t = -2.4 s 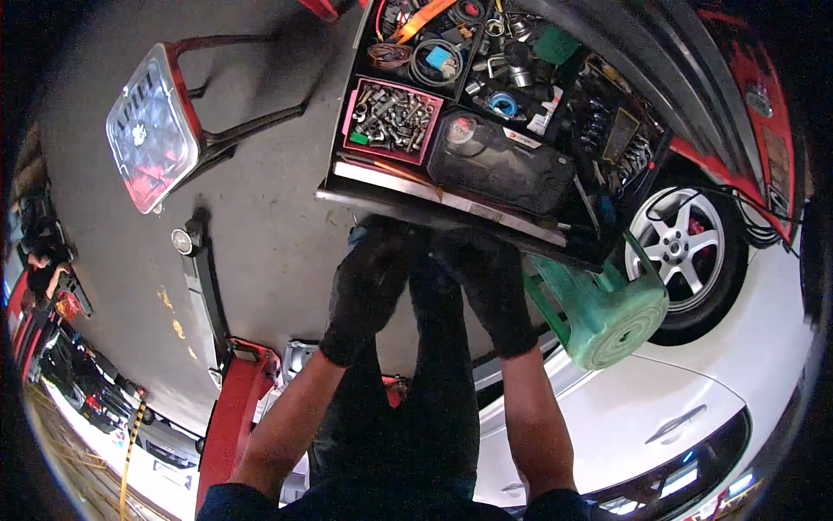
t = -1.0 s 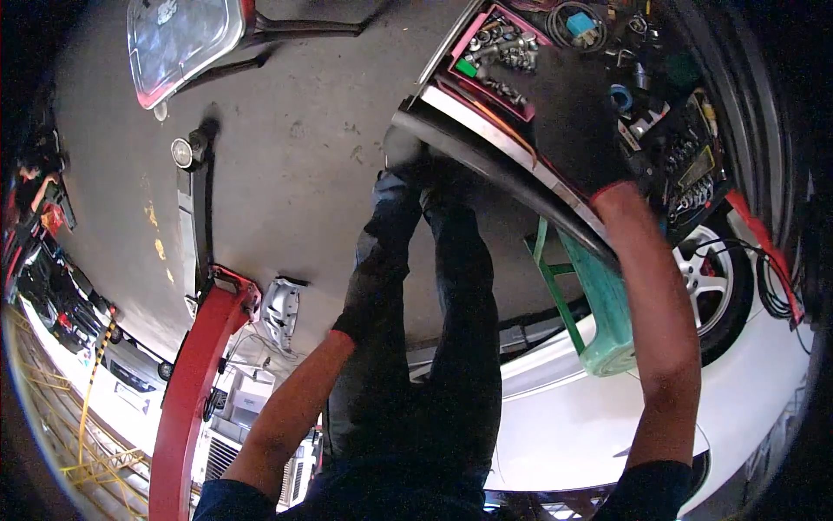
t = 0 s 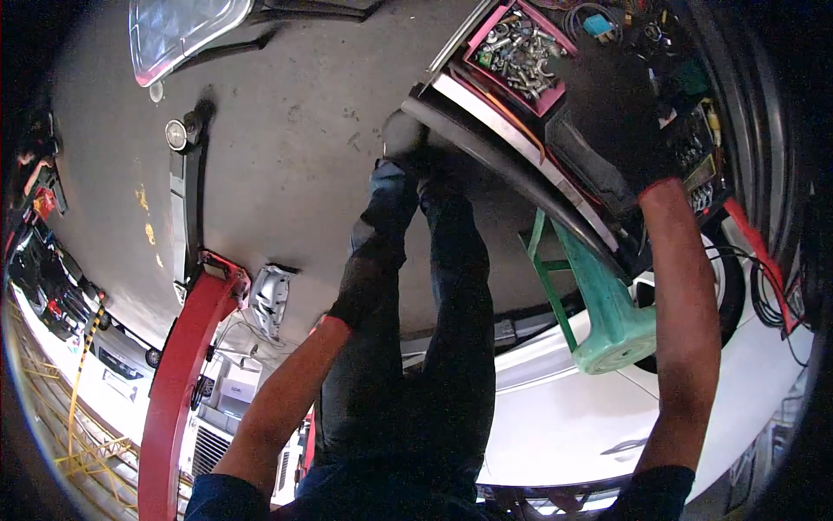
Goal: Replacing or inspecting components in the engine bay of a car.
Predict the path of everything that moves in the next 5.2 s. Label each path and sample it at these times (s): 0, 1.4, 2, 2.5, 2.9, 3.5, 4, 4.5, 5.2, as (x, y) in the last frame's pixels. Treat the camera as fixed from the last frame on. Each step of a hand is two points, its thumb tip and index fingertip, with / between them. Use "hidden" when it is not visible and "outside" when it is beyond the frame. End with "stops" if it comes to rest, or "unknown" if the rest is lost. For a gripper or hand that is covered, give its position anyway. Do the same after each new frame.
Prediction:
black tool chest drawer: (579, 115) (579, 115) (579, 115) (579, 115) (579, 115) (591, 110) (625, 68) (625, 68) hidden
silver bolt: hidden hidden hidden hidden (527, 67) hidden hidden hidden (279, 478)
left hand: (394, 264)/(394, 245) (399, 257)/(395, 243) (398, 260)/(394, 249) (400, 263)/(401, 251) (388, 263)/(384, 248) (481, 177)/(475, 167) (492, 107)/(483, 96) (379, 420)/(383, 415) (282, 480)/(279, 478)
right hand: (584, 87)/(571, 70) (556, 88)/(533, 65) (540, 72)/(528, 56) (505, 49)/(516, 43) (543, 95)/(543, 77) (552, 236)/(545, 231) (609, 198)/(603, 185) (426, 409)/(421, 393) (277, 480)/(274, 477)

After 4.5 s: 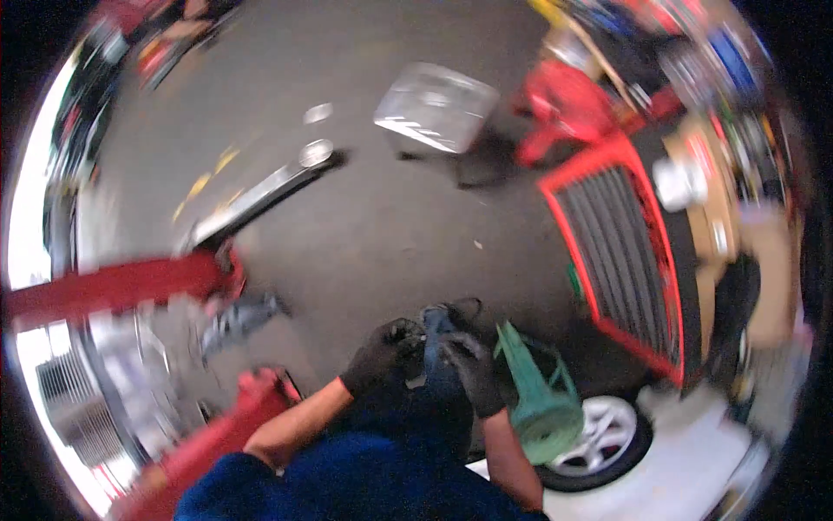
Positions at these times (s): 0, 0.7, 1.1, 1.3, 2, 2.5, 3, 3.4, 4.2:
silver bolt: hidden (169, 415) (139, 410) (142, 412) (155, 426) (161, 451) (163, 479) (176, 501) outside
left hand: (418, 339)/(419, 339) (171, 419)/(168, 415) (143, 413)/(140, 413) (142, 414)/(140, 416) (153, 423)/(154, 424) (160, 450)/(161, 450) (162, 478)/(164, 479) (176, 497)/(177, 497) outside
right hand: (446, 348)/(444, 340) (169, 413)/(166, 408) (139, 408)/(138, 407) (141, 409)/(143, 409) (136, 419)/(138, 419) (141, 446)/(142, 447) (153, 462)/(154, 462) (169, 465)/(169, 466) outside

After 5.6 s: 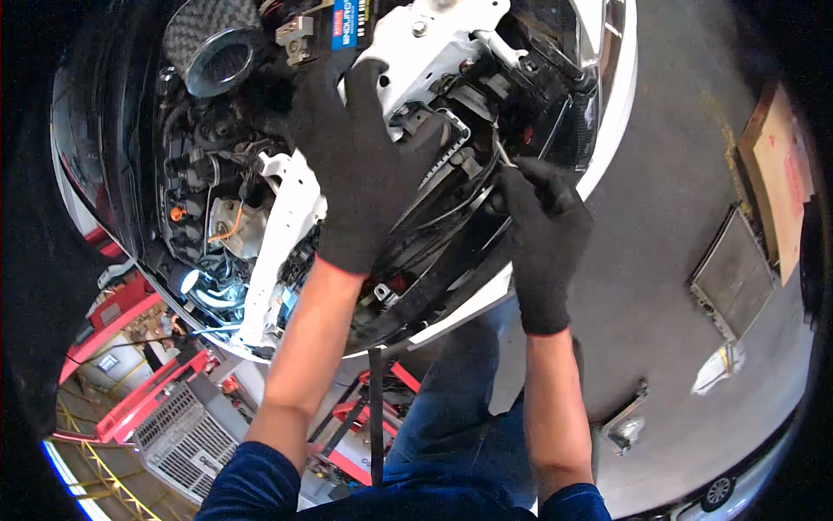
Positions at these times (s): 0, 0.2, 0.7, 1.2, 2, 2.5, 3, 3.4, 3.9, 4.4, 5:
silver bolt: (504, 155) (478, 122) (462, 104) (450, 93) (448, 92) (480, 221) (506, 313) (472, 262) (429, 203) (427, 201) (438, 199)
gray metal radiator bracket: (471, 100) (471, 100) hidden hidden hidden (462, 105) (463, 103) (457, 104) (451, 106) (451, 101) (461, 101)
left hand: (429, 118)/(389, 81) (451, 93)/(402, 41) (435, 95)/(404, 35) (432, 96)/(397, 40) (434, 100)/(380, 46) (439, 101)/(386, 46) (432, 104)/(387, 46) (434, 99)/(384, 48) (423, 98)/(375, 52) (416, 99)/(380, 51) (431, 98)/(437, 81)
right hand: (510, 178)/(513, 168) (486, 143)/(492, 140) (471, 117)/(473, 114) (457, 103)/(458, 95) (461, 101)/(462, 98) (498, 234)/(500, 227) (511, 293)/(493, 274) (454, 176)/(464, 134) (435, 174)/(433, 148) (440, 173)/(444, 140) (449, 173)/(467, 123)

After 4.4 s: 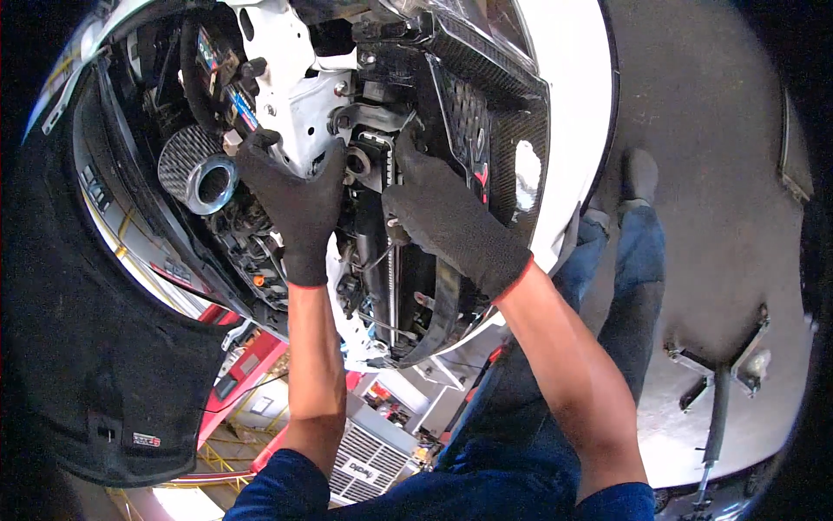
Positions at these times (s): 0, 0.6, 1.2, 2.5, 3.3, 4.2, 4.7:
gray metal radiator bracket: (374, 117) (377, 115) (372, 117) (369, 116) (374, 116) (389, 107) hidden
left hand: (335, 142)/(273, 136) (340, 137)/(329, 124) (338, 127)/(318, 126) (333, 126)/(311, 123) (340, 134)/(271, 121) (364, 116)/(295, 115) (372, 264)/(340, 267)
right hand: (390, 193)/(387, 157) (392, 192)/(386, 135) (383, 200)/(404, 140) (378, 197)/(391, 147) (387, 201)/(395, 154) (399, 188)/(379, 156) (414, 104)/(368, 87)

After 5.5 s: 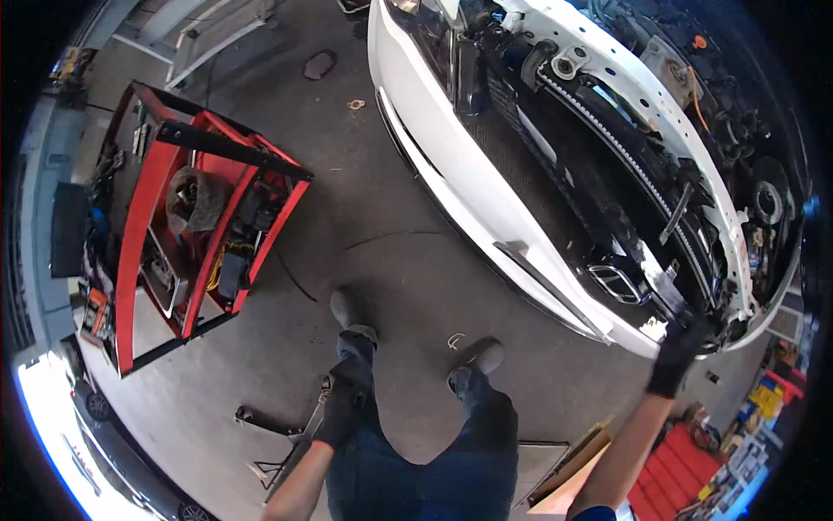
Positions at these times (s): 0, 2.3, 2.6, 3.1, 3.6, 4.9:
left hand: (355, 400)/(353, 390) (294, 397)/(294, 399) (265, 372)/(271, 378) (109, 278)/(90, 259) (129, 291)/(116, 275) (735, 286)/(737, 296)
right hand: (675, 306)/(682, 289) (281, 380)/(280, 379) (308, 334)/(307, 334) (282, 273)/(285, 273) (291, 342)/(296, 338) (499, 430)/(499, 426)

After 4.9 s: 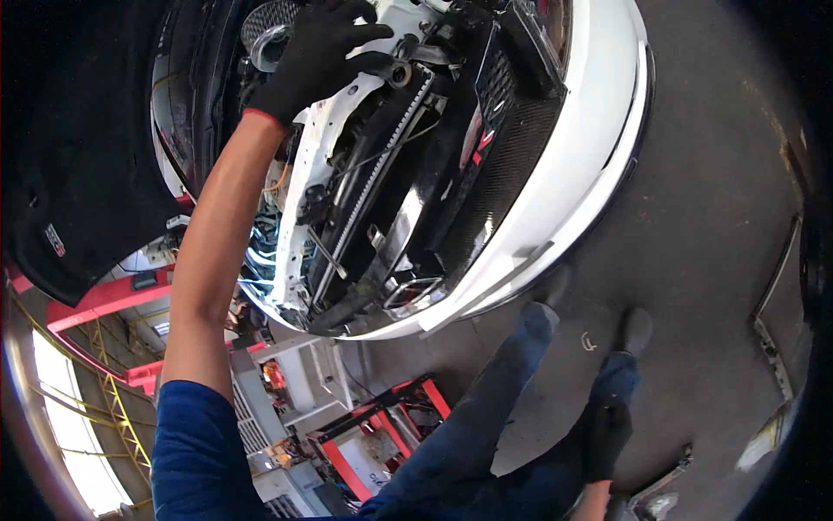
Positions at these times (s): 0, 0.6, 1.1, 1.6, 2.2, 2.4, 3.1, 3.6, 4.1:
left hand: (376, 53)/(388, 30) (395, 50)/(415, 37) (405, 51)/(414, 33) (400, 47)/(417, 31) (402, 45)/(416, 32) (402, 45)/(415, 33) (403, 43)/(414, 33) (404, 49)/(418, 29) (405, 39)/(389, 17)
right hand: (605, 410)/(608, 403) (589, 416)/(593, 412) (587, 416)/(591, 412) (584, 416)/(588, 411) (587, 413)/(591, 408) (586, 411)/(591, 406) (590, 407)/(593, 403) (589, 407)/(593, 403) (543, 257)/(548, 243)

